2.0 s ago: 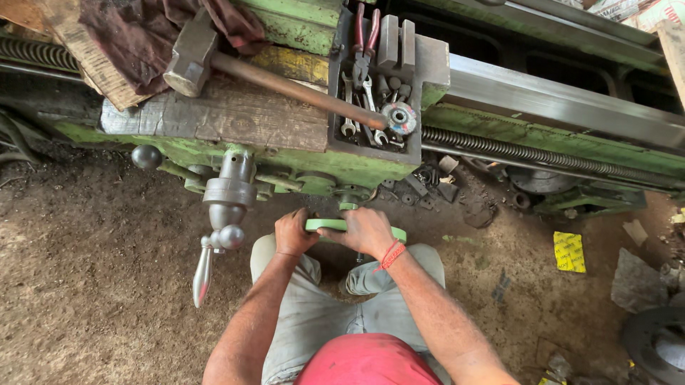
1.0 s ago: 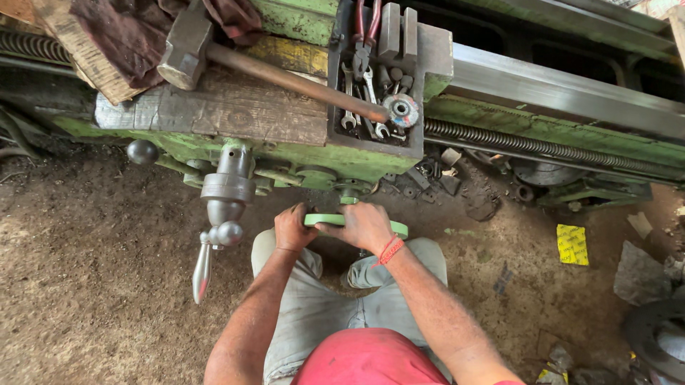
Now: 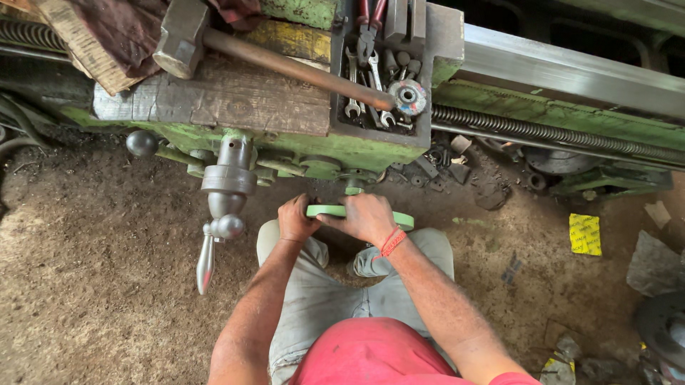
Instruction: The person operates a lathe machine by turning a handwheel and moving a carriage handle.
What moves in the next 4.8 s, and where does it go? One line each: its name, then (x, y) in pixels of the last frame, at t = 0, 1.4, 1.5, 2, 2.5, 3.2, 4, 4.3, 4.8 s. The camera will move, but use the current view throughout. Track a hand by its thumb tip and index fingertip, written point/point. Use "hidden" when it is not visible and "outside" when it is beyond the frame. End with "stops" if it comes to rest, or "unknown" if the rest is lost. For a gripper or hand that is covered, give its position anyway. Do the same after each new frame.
right hand: (321, 221)/(350, 214) (318, 221)/(348, 213) (319, 221)/(347, 213) (318, 220)/(346, 212) (317, 220)/(346, 214) (317, 218)/(346, 213) (323, 217)/(335, 190) (331, 216)/(343, 195) (361, 223)/(376, 202)

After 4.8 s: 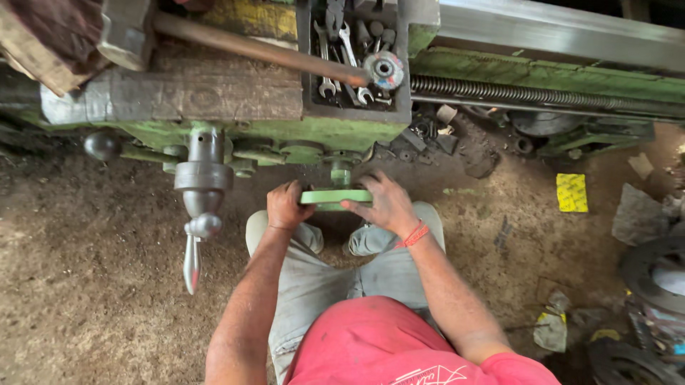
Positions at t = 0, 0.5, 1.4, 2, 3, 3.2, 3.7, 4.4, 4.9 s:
left hand: (312, 195)/(301, 192) (309, 190)/(297, 195) (305, 185)/(293, 191) (298, 205)/(298, 185) (278, 163)/(274, 177) (281, 160)/(269, 177) (314, 205)/(293, 180) (315, 192)/(302, 188) (312, 189)/(302, 185)
right hand: (343, 206)/(359, 183) (344, 206)/(362, 190) (340, 206)/(365, 198) (338, 205)/(359, 192) (333, 205)/(352, 189) (333, 205)/(356, 191) (334, 206)/(351, 187) (332, 203)/(353, 188) (354, 207)/(360, 188)

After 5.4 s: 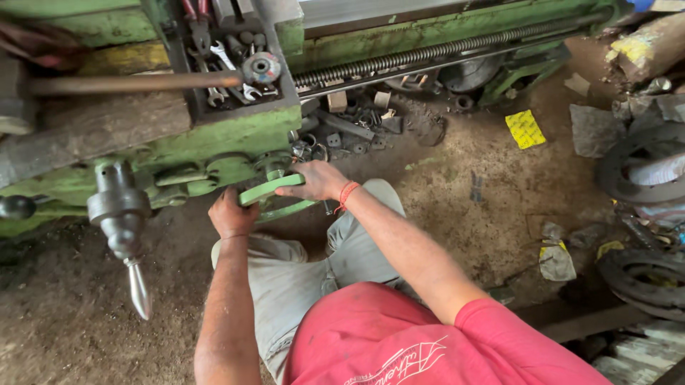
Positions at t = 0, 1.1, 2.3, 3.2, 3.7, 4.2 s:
left hand: (252, 196)/(241, 191) (245, 195)/(236, 205) (245, 194)/(238, 201) (243, 197)/(231, 199) (245, 199)/(231, 198) (247, 205)/(233, 207)
right hand: (280, 194)/(289, 179) (293, 195)/(297, 179) (292, 193)/(308, 183) (280, 191)/(293, 179) stops

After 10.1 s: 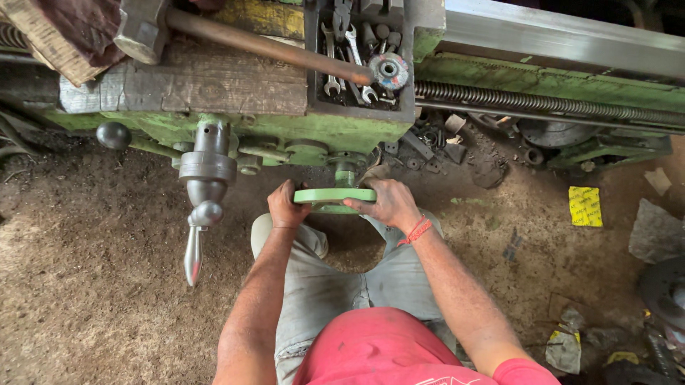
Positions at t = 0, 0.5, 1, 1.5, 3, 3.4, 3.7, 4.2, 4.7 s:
left hand: (306, 184)/(294, 193) (306, 184)/(295, 193) (306, 185)/(295, 192) (306, 188)/(294, 193) (308, 192)/(298, 189) (327, 201)/(321, 184) (321, 193)/(313, 188) (317, 185)/(306, 188) (314, 184)/(303, 189)
right hand: (347, 205)/(366, 192) (346, 204)/(366, 195) (346, 203)/(367, 195) (343, 202)/(365, 196) (340, 204)/(361, 194) (343, 205)/(364, 196) (349, 210)/(367, 199) (365, 206)/(376, 202) (352, 204)/(364, 200)

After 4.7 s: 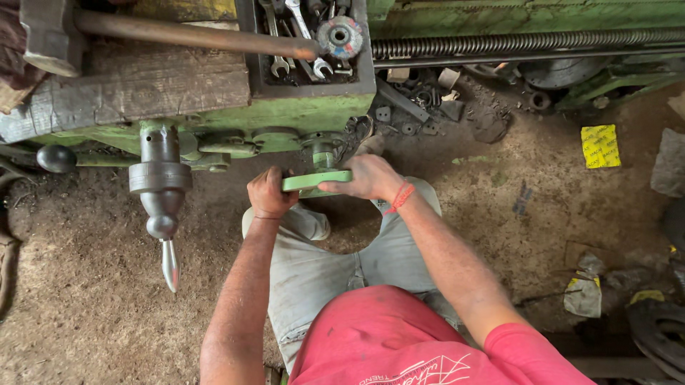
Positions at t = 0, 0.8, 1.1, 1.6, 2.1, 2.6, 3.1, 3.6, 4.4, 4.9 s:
right hand: (324, 191)/(343, 183) (311, 191)/(336, 179) (310, 191)/(334, 180) (310, 192)/(337, 178) (308, 192)/(336, 179) (308, 192)/(337, 178) stops

